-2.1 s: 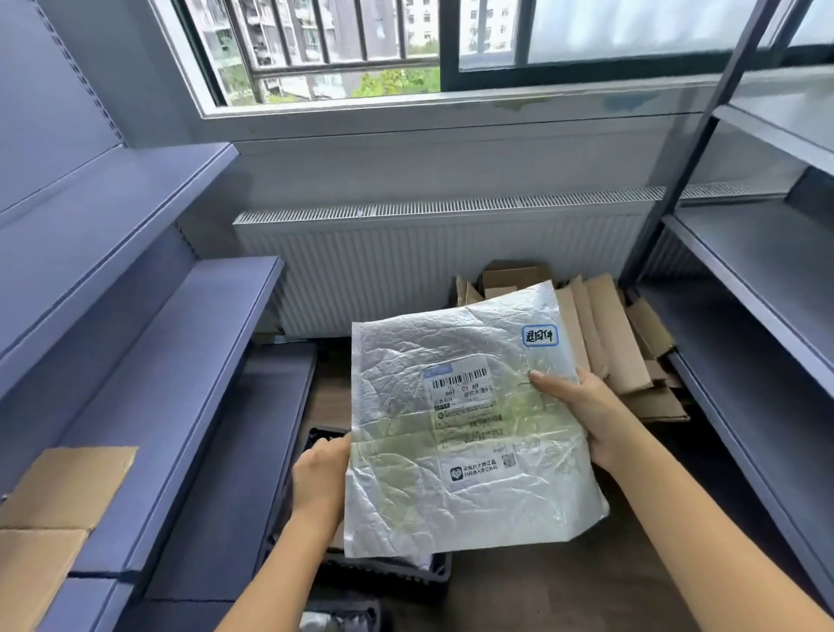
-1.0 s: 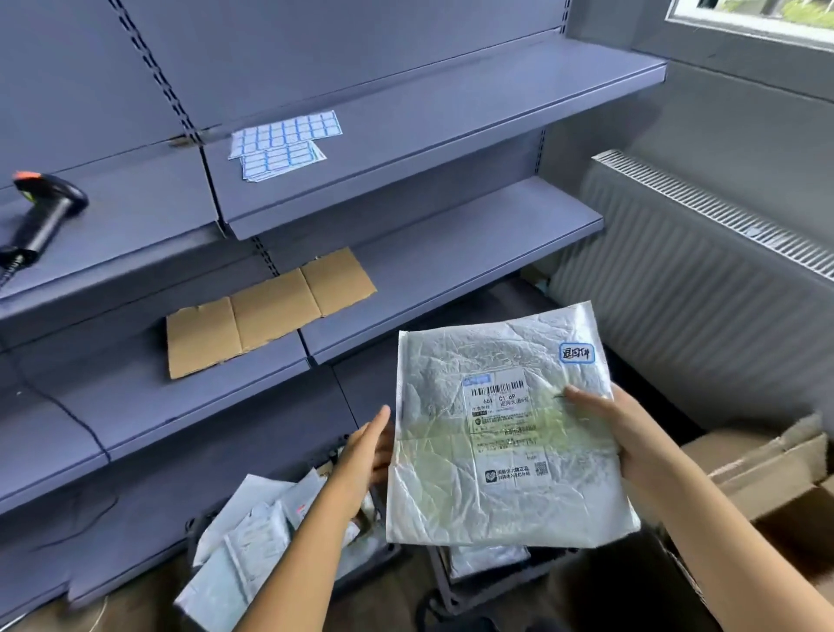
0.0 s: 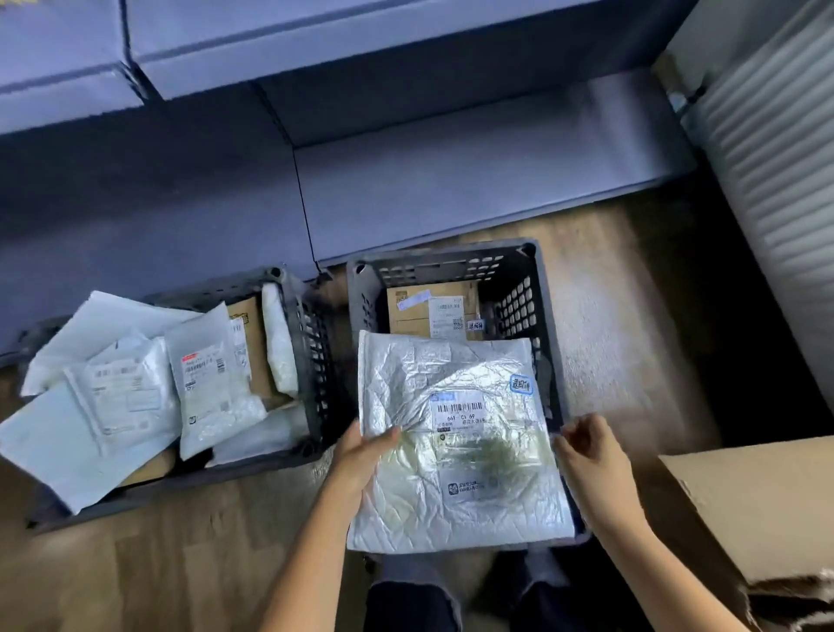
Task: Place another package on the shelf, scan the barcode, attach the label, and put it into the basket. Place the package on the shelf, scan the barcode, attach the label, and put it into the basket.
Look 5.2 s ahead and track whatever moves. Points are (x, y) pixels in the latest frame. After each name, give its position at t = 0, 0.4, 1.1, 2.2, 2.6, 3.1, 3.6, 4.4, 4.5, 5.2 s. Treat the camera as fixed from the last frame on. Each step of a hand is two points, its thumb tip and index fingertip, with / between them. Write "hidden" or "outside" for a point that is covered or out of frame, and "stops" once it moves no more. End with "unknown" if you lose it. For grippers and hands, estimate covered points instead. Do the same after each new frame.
large square silver padded mailer: (459, 443) (446, 410) (448, 400) (448, 400) (448, 400) (448, 400) (448, 400) hidden hidden hidden
narrow white bubble mailer with red-marked label: (212, 381) (212, 381) (212, 381) (190, 382) (171, 380) outside hidden hidden hidden hidden
left hand: (404, 431)/(364, 414) (416, 403)/(387, 396) (379, 409)/(375, 388) (159, 458)/(162, 444) (143, 464)/(147, 451) outside unknown
right hand: (555, 433)/(567, 439) (498, 421)/(504, 422) (454, 430)/(460, 432) (180, 402)/(277, 389) (191, 401)/(215, 401) outside/(4, 415) unknown

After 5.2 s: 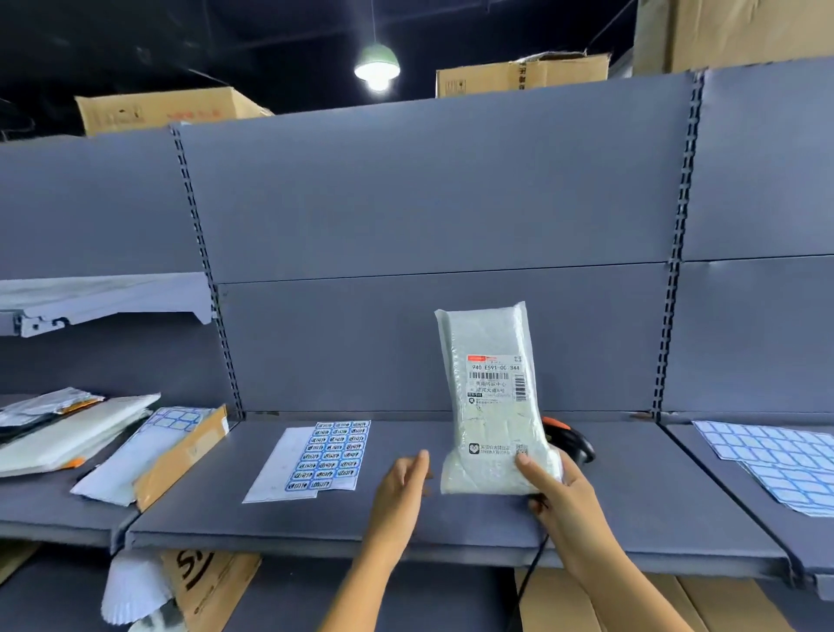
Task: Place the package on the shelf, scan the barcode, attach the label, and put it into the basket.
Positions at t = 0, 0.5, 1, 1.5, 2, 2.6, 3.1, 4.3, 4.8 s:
narrow white bubble mailer with red-marked label: (494, 400) (432, 383) (425, 400) (428, 418) (432, 406) stops
black and orange barcode scanner: (567, 443) (567, 443) (567, 443) (562, 463) (515, 441) (465, 428) (460, 430) (476, 427) (542, 455)
left hand: (429, 446)/(432, 468) (437, 422)/(436, 414) (427, 436)/(422, 426) (431, 450)/(426, 440) (437, 444)/(429, 427) stops
right hand: (514, 455)/(516, 440) (456, 430)/(463, 419) (479, 445)/(481, 435) (543, 474)/(574, 475) (499, 454)/(517, 444) (446, 442)/(455, 419) (446, 443)/(453, 426) (463, 435)/(471, 428) (533, 449)/(529, 458)

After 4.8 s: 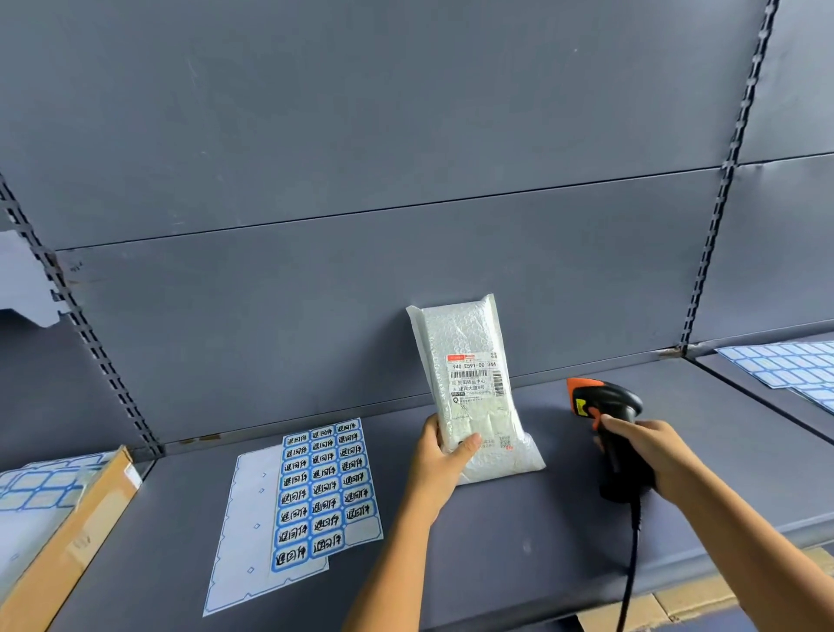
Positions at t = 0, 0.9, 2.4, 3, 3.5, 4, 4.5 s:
narrow white bubble mailer with red-marked label: (469, 390) (469, 403) (484, 465) stops
sheet of blue-bordered handwritten stickers: (325, 491) (325, 491) (324, 485) (340, 473) (344, 476) stops
small blue-bordered sticker: (327, 542) (327, 542) (332, 538) (338, 528) (334, 543) stops
left hand: (478, 436)/(462, 415) (478, 434)/(465, 428) (346, 541)/(332, 504) (348, 531)/(342, 524) (350, 539)/(344, 539) (347, 540)/(345, 549) (344, 538)/(338, 548)
right hand: (599, 423)/(593, 434) (497, 444)/(494, 405) (349, 521)/(347, 518) (358, 529)/(365, 508) (357, 540)/(371, 506) stops

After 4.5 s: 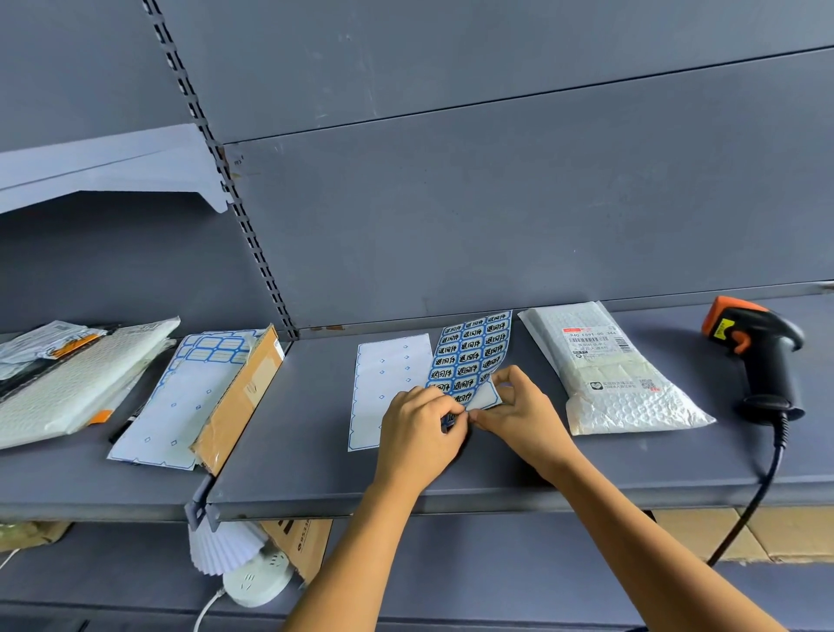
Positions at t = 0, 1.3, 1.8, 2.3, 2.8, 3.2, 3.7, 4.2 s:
sheet of blue-bordered handwritten stickers: (469, 361) (465, 369) (467, 369) (462, 372) (458, 369) stops
small blue-bordered sticker: (450, 420) hidden (443, 399) (437, 397) (431, 394) hidden hidden hidden
left hand: (462, 412)/(456, 420) (451, 407)/(448, 414) (435, 396)/(438, 403) (434, 392)/(433, 402) (416, 382)/(421, 392) (448, 387)/(444, 395) (464, 397)/(454, 410) (464, 398)/(457, 406)
right hand: (470, 418)/(484, 392) (484, 399)/(473, 396) (480, 403)/(473, 399) (480, 407)/(472, 402) (474, 400)/(464, 389) (472, 390)/(484, 417) (478, 391)/(488, 420) (477, 395)/(473, 411)

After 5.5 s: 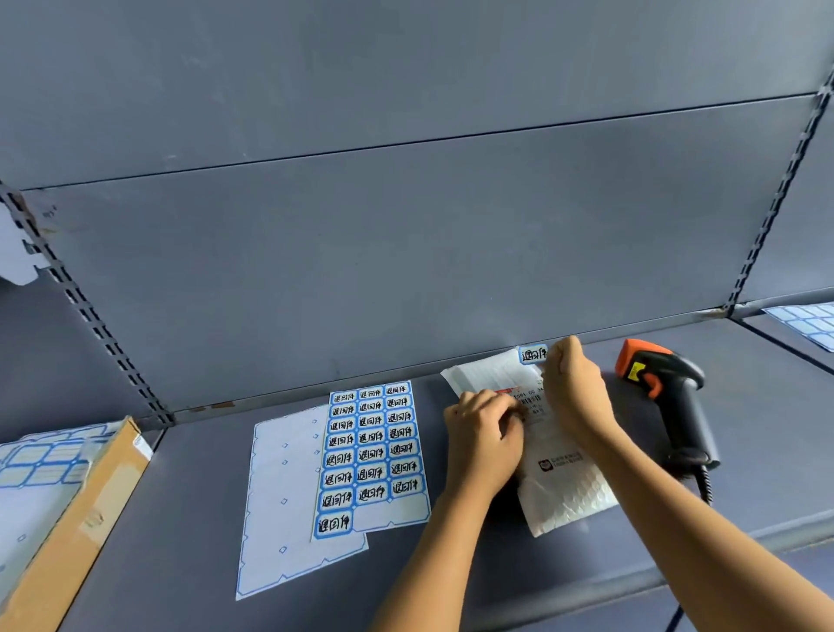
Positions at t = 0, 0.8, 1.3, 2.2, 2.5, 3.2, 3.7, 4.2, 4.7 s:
narrow white bubble mailer with red-marked label: (537, 437) (537, 437) (537, 437) (537, 437) (537, 437) (624, 414) outside hidden hidden
small blue-bordered sticker: (533, 353) (535, 369) (536, 369) (533, 372) (530, 371) (654, 336) hidden hidden hidden
left hand: (514, 410)/(520, 410) (515, 405)/(524, 372) (515, 377)/(526, 348) (514, 384)/(517, 366) (504, 394)/(497, 393) (495, 413)/(496, 424) outside unknown
right hand: (556, 352)/(554, 364) (557, 361)/(551, 367) (554, 361)/(552, 367) (556, 371)/(551, 376) (544, 374)/(548, 394) (620, 414)/(609, 404) outside unknown

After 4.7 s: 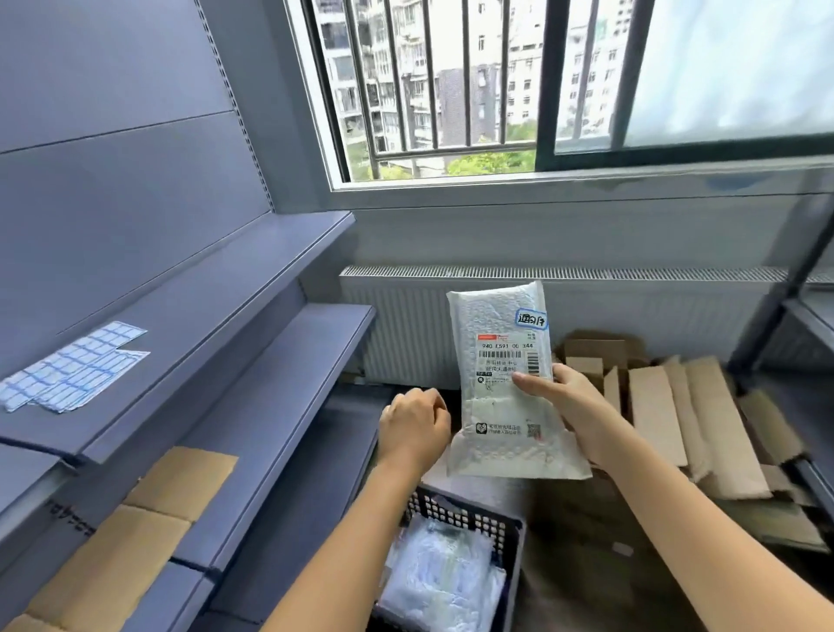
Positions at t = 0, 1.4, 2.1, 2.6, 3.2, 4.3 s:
narrow white bubble mailer with red-marked label: (509, 382) (428, 429) (424, 512) (459, 547) stops
small blue-bordered sticker: (530, 319) (412, 381) (404, 477) (440, 521) (443, 515) hidden
left hand: (437, 400)/(440, 404) (451, 460)/(435, 478) (440, 525)/(433, 534) (476, 562)/(471, 570) (464, 574)/(466, 590) outside
right hand: (509, 374)/(515, 368) (435, 425)/(430, 426) (434, 488)/(438, 483) (465, 533)/(466, 527) (464, 535)/(467, 529) outside

